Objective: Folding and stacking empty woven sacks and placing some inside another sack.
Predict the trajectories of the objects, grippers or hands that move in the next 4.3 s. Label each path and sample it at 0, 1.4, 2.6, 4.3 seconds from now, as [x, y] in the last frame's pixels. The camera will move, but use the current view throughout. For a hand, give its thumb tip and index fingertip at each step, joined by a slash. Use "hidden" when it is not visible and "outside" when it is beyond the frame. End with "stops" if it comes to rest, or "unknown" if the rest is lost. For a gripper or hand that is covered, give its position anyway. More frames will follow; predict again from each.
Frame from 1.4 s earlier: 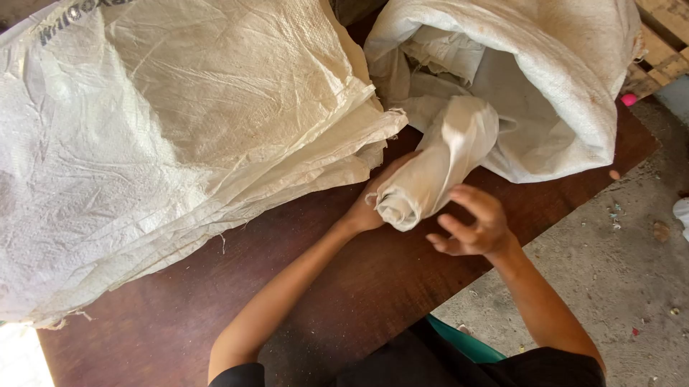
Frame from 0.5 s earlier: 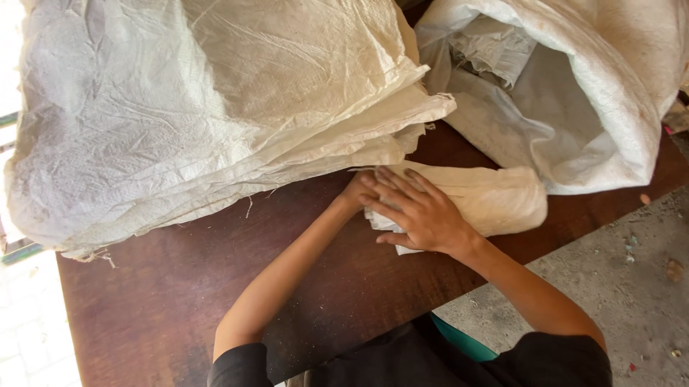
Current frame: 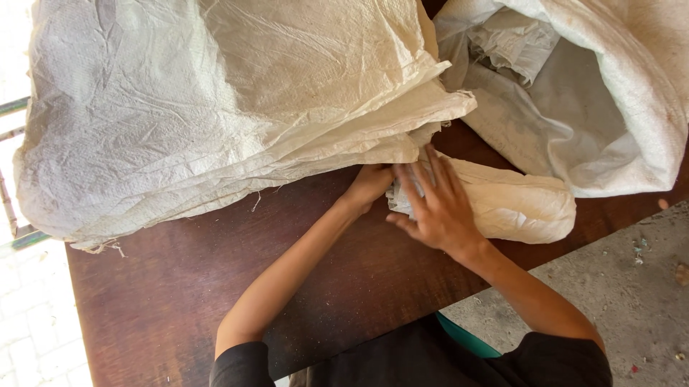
white woven sack with blue print: [484, 202] [340, 240] [360, 250] hidden
left hand: [402, 164]/[401, 153] [247, 276]/[249, 262] [256, 275]/[253, 252] outside
right hand: [382, 224]/[388, 167] [368, 258]/[373, 257] [393, 294]/[360, 240] unknown

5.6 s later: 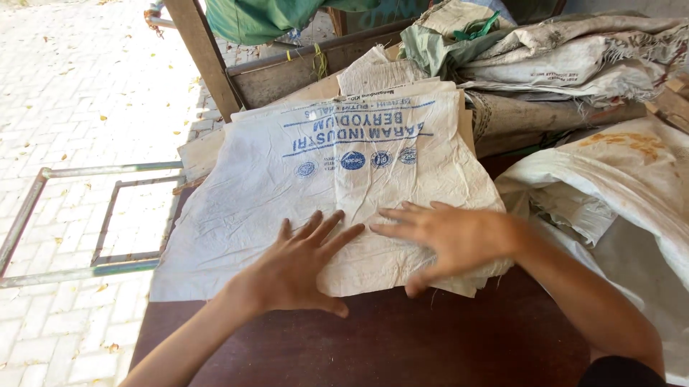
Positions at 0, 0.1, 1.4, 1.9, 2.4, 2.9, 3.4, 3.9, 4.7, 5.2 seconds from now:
white woven sack with black gear logo: hidden hidden [571, 224] [595, 244] [624, 268] [563, 343] [444, 383] outside [416, 382] [417, 373]
left hand: [351, 328]/[365, 226] [338, 295]/[361, 219] [554, 235]/[558, 217] [579, 213]/[565, 206] [573, 259]/[583, 257] [445, 345]/[446, 306] [353, 325]/[357, 309] [330, 314]/[329, 308] outside/[363, 367] [329, 358]/[339, 335]
right hand: [405, 279]/[370, 220] [408, 296]/[371, 227] [583, 255]/[594, 246] [573, 259]/[588, 234] [580, 264]/[596, 249] [592, 281]/[599, 271] [504, 357]/[492, 328] [432, 382]/[415, 359] [417, 384]/[412, 337] [481, 340]/[483, 274]

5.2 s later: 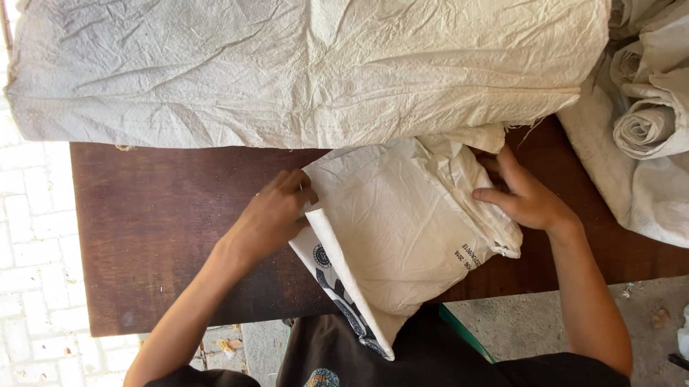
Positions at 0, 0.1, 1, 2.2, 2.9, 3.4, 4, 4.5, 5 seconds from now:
white woven sack with black gear logo: [398, 231] [394, 230] [450, 264] [397, 234] [395, 113] outside outside stops
plain white woven sack: [653, 120] [653, 120] [653, 120] [653, 120] [653, 120] [653, 120] [653, 120] [653, 120] [670, 113]
left hand: [304, 221]/[315, 198] [304, 218]/[320, 198] [374, 245]/[391, 194] [285, 239]/[268, 204] [79, 137]/[12, 71] outside [445, 236]/[461, 222] [578, 160]/[599, 143] [590, 150]/[586, 115]
right hand: [469, 198]/[485, 127] [468, 199]/[480, 137] [534, 271]/[534, 251] [511, 231]/[524, 194] [658, 48]/[686, 4] outside [640, 90]/[653, 82] [643, 127]/outside [680, 137]/outside

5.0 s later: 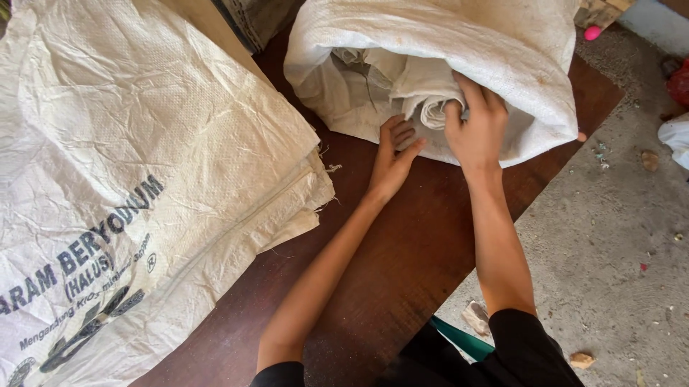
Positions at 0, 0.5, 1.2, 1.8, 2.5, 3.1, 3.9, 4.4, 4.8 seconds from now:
plain white woven sack: [433, 95] [413, 130] [410, 209] [399, 209] [366, 232] [362, 228] [346, 220] [337, 247] [340, 256]
left hand: [421, 141]/[401, 115] [400, 167]/[386, 141] [374, 276]/[387, 254] [342, 283]/[359, 263] [297, 280]/[289, 251] [248, 228]/[240, 216] [268, 258]/[270, 230] [242, 245]/[260, 227] [294, 291]/[249, 236]
right hand: [456, 103]/[455, 73] [450, 122]/[439, 115] [419, 156]/[415, 113] [436, 169]/[426, 141] [361, 225]/[360, 174] [302, 208]/[302, 141] [338, 269]/[305, 212] [317, 302]/[299, 248] [316, 281]/[304, 258]

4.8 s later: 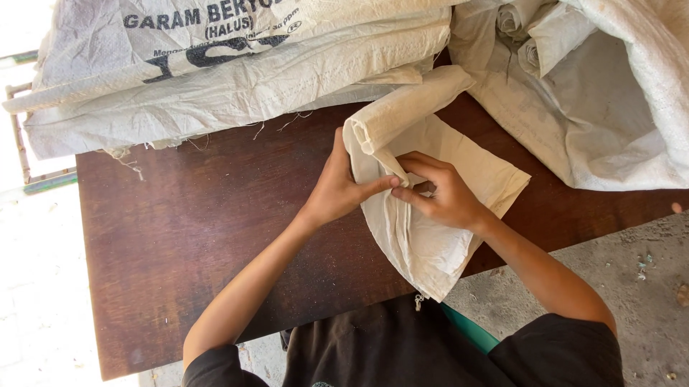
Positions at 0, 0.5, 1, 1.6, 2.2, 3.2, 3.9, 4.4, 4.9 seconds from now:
plain white woven sack: [431, 177] [406, 187] [355, 232] [337, 235] [343, 248] [304, 82] outside [232, 14] [248, 47]
left hand: [389, 180]/[366, 123] [308, 181]/[299, 146] [180, 226]/[185, 219] [269, 222]/[240, 175] [233, 244]/[186, 216] outside [49, 14]/outside [253, 103]/[223, 40] [269, 137]/[258, 95]
right hand: [394, 192]/[391, 171] [470, 144]/[456, 143] [476, 164]/[469, 160] [389, 183]/[384, 141] [427, 192]/[441, 155] [557, 91]/[551, 73] outside [319, 51]/outside [492, 51]/[490, 36]

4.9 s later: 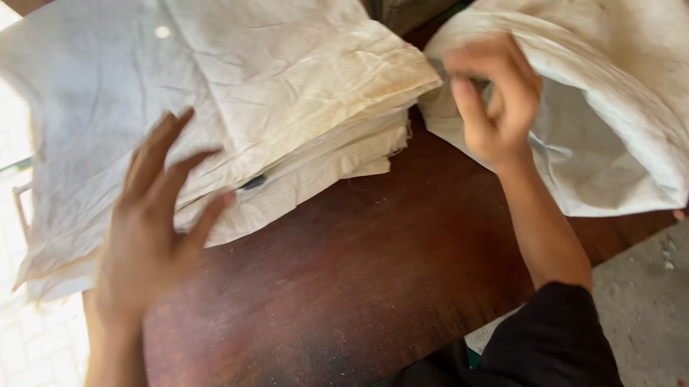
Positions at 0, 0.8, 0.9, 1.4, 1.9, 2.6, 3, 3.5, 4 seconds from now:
white woven sack with frayed edge: hidden [525, 96] [525, 96] [501, 114] [497, 162] [413, 233] [349, 251] [348, 250] [359, 259]
left hand: [239, 196]/[223, 158] [486, 156]/[491, 127] [485, 152]/[483, 119] [499, 151]/[481, 101] [454, 206]/[469, 172] [369, 285]/[370, 220] [277, 281]/[277, 251] [293, 273]/[280, 250] [272, 265]/[266, 242]
right hand: [443, 85]/[439, 70] [491, 125]/[529, 101] [497, 121]/[535, 101] [483, 149]/[503, 133] [530, 179]/[560, 124] [417, 268]/[432, 235] [379, 275]/[374, 250] [394, 297]/[408, 282] [407, 307]/[391, 262]

